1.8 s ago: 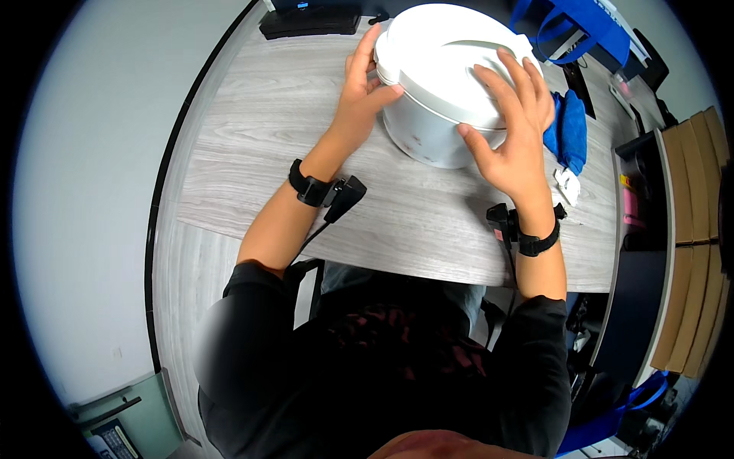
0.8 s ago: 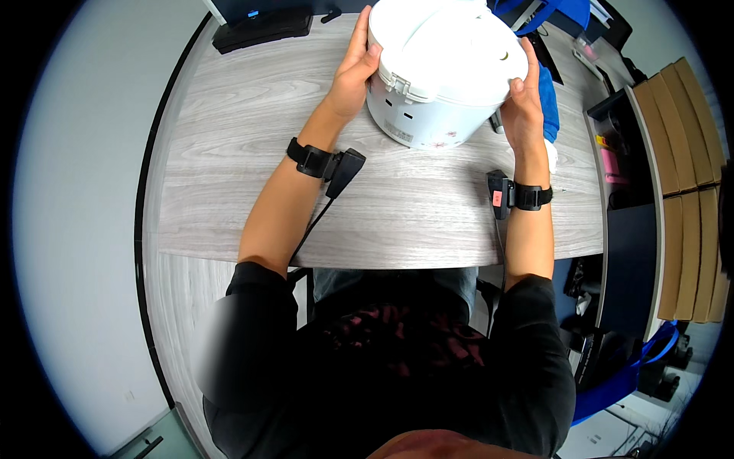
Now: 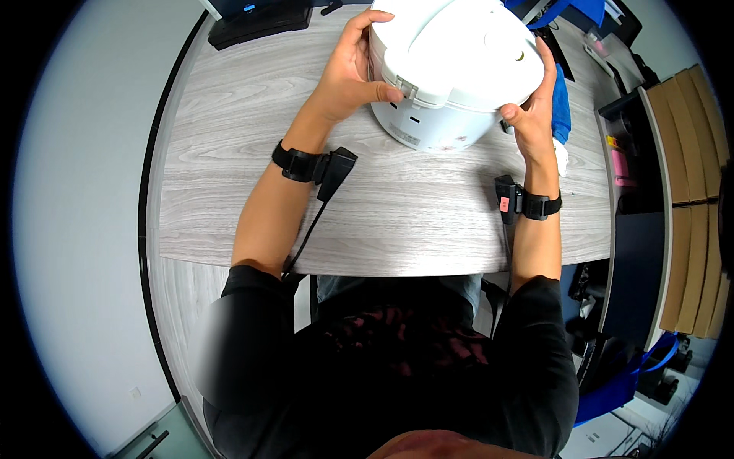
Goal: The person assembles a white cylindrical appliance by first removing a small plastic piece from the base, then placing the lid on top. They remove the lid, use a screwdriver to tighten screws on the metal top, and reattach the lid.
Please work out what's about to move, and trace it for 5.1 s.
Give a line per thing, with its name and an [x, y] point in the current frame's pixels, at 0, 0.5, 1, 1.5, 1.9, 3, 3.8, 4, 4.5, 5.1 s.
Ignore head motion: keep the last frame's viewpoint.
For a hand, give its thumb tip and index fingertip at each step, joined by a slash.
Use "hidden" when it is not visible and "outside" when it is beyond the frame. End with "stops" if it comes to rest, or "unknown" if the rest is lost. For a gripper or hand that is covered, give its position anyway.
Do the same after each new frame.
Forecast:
white round plastic lid: [456, 48] [457, 47] [460, 47] [467, 45] [468, 47] [464, 45] [447, 38] [441, 37] [438, 44] [439, 44]
left hand: [400, 105]/[381, 13] [411, 110]/[390, 11] [408, 108]/[393, 17] [437, 108]/[428, 16] [445, 106]/[433, 20] [450, 105]/[418, 12] [452, 104]/[348, 35] [449, 103]/[343, 40] [403, 108]/[332, 34] [402, 97]/[336, 31]
right hand: [499, 114]/[536, 42] [480, 122]/[541, 43] [480, 115]/[540, 41] [513, 110]/[536, 37] [517, 111]/[534, 37] [491, 103]/[527, 41] [530, 55]/[533, 15] [510, 27]/outside [502, 31]/[503, 10] [498, 36]/[495, 4]

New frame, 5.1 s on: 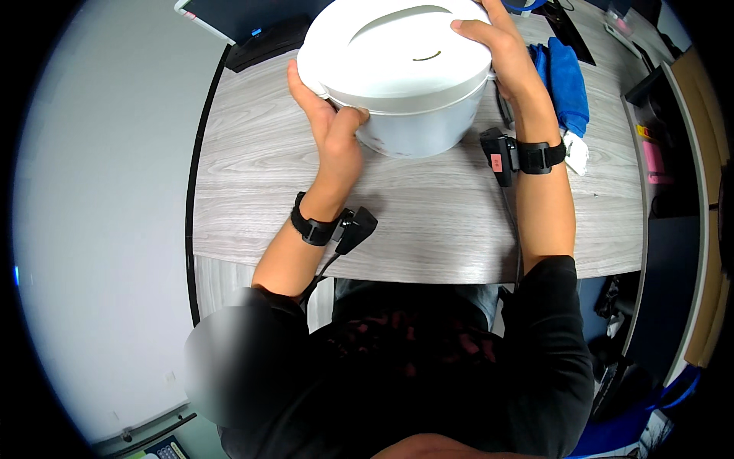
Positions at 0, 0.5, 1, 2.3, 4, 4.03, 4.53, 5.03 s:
left hand: [358, 109]/[300, 57] [353, 110]/[306, 49] [360, 110]/[297, 57] [378, 88]/[321, 57] [387, 94]/[320, 58] [387, 94]/[320, 58] [387, 90]/[318, 55] [383, 87]/[315, 52]
right hand: [460, 25]/outside [460, 20]/outside [402, 84]/[395, 35] [399, 99]/[377, 82] [396, 97]/[378, 84] [395, 98]/[377, 86] [391, 101]/[372, 94] [390, 95]/[366, 91]

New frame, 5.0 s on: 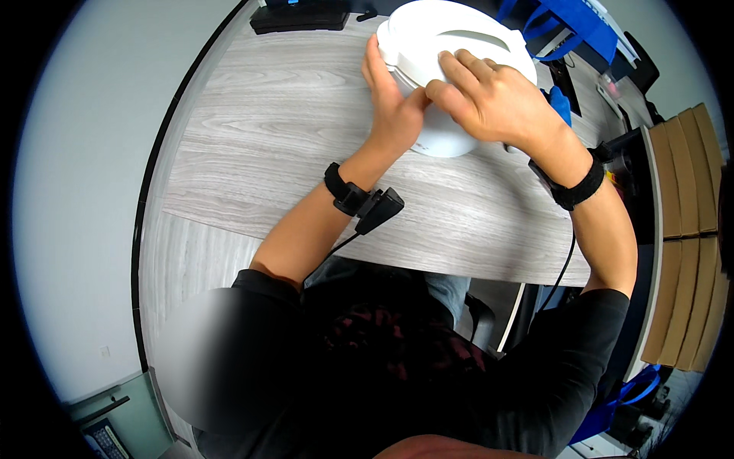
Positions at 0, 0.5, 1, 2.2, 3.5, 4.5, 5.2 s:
white rice cooker body: [443, 112] [448, 116] [450, 114] [453, 117] [451, 122] [443, 138] [438, 143]
white round plastic lid: [455, 49] [454, 53] [458, 53] [456, 54] [454, 57] [449, 75] [445, 79]
left hand: [430, 86]/[377, 35] [427, 92]/[381, 34] [426, 96]/[373, 34] [415, 103]/[366, 32] [442, 113]/[365, 32] [419, 119]/[362, 44] [427, 131]/[374, 46]
right hand: [446, 94]/[433, 83] [476, 117]/[517, 60] [490, 115]/[528, 64] [497, 117]/[522, 55] [516, 111]/[526, 56] [517, 115]/[518, 69] [511, 120]/[515, 74]

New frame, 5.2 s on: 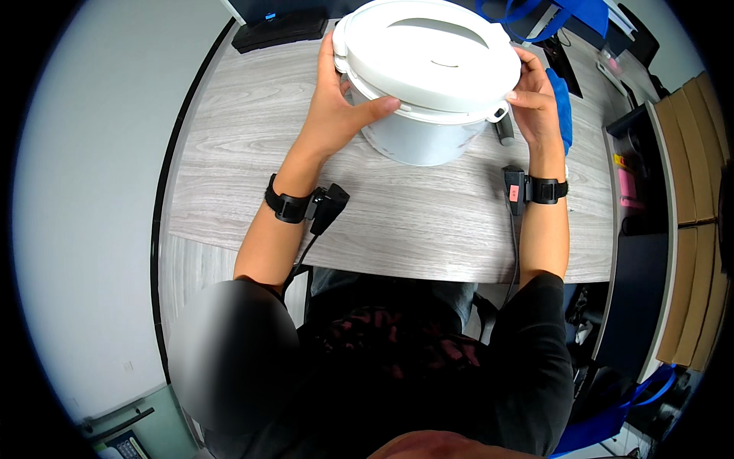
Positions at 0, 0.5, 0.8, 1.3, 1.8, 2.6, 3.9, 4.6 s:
white round plastic lid: [427, 54] [421, 61] [420, 59] [425, 56] [427, 48] [391, 0] [273, 121] [272, 117]
left hand: [406, 109]/[345, 25] [391, 119]/[329, 30] [389, 114]/[333, 22] [392, 121]/[338, 20] [397, 98]/[344, 14] [266, 36]/outside [218, 146]/[211, 129] [244, 169]/[224, 138]
right hand: [506, 96]/[507, 48] [495, 114]/[494, 48] [491, 110]/[496, 42] [501, 101]/[511, 31] [506, 82]/[509, 31] [484, 16]/outside [303, 106]/[309, 123] [303, 108]/[311, 118]

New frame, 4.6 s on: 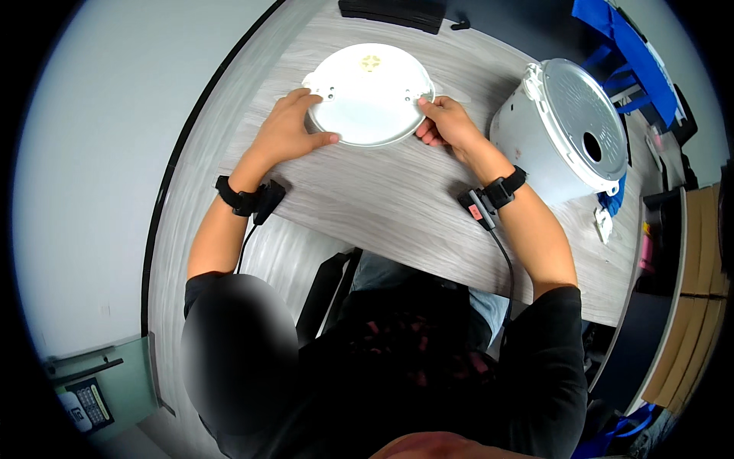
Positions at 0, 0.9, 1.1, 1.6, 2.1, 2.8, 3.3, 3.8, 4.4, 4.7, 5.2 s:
white rice cooker body: [556, 135] [556, 135] [556, 135] [558, 128] [567, 131] [605, 151] stops
white round plastic lid: [369, 94] [384, 85] [398, 81] stops
gray-handled screwdriver: [597, 182] [597, 182] [597, 182] [597, 182] [597, 182] [597, 182] [591, 161] [644, 229] [663, 202] [671, 139] [669, 129]
left hand: [336, 139]/[317, 99] [413, 121]/[425, 89] [493, 128]/[497, 78] [542, 101]/[501, 48] [524, 130]/[532, 66] [561, 138]/[577, 114] [566, 231]/[581, 200] [581, 228]/[598, 196] [603, 207]/[600, 209] [615, 144]/[616, 136] [600, 133]/[606, 124]
right hand: [420, 99]/[420, 111] [504, 216]/[497, 197] [575, 206]/[572, 196] [607, 161]/[596, 143] [603, 161]/[589, 144] [608, 177]/[605, 170] [566, 172]/[582, 167] [641, 203]/[650, 197] [649, 178]/[649, 143] [650, 109]/[642, 95] [659, 90]/[656, 89]

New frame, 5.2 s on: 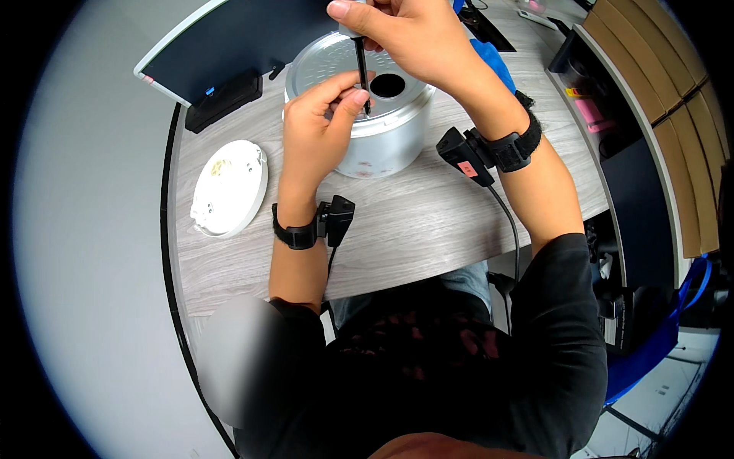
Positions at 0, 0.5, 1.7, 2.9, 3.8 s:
left hand: [363, 93]/[368, 76] [362, 100]/[361, 91] [365, 95]/[373, 95] stops
right hand: [332, 6]/[346, 1] [335, 32]/[327, 10] [318, 22]/outside [326, 26]/outside [322, 19]/outside

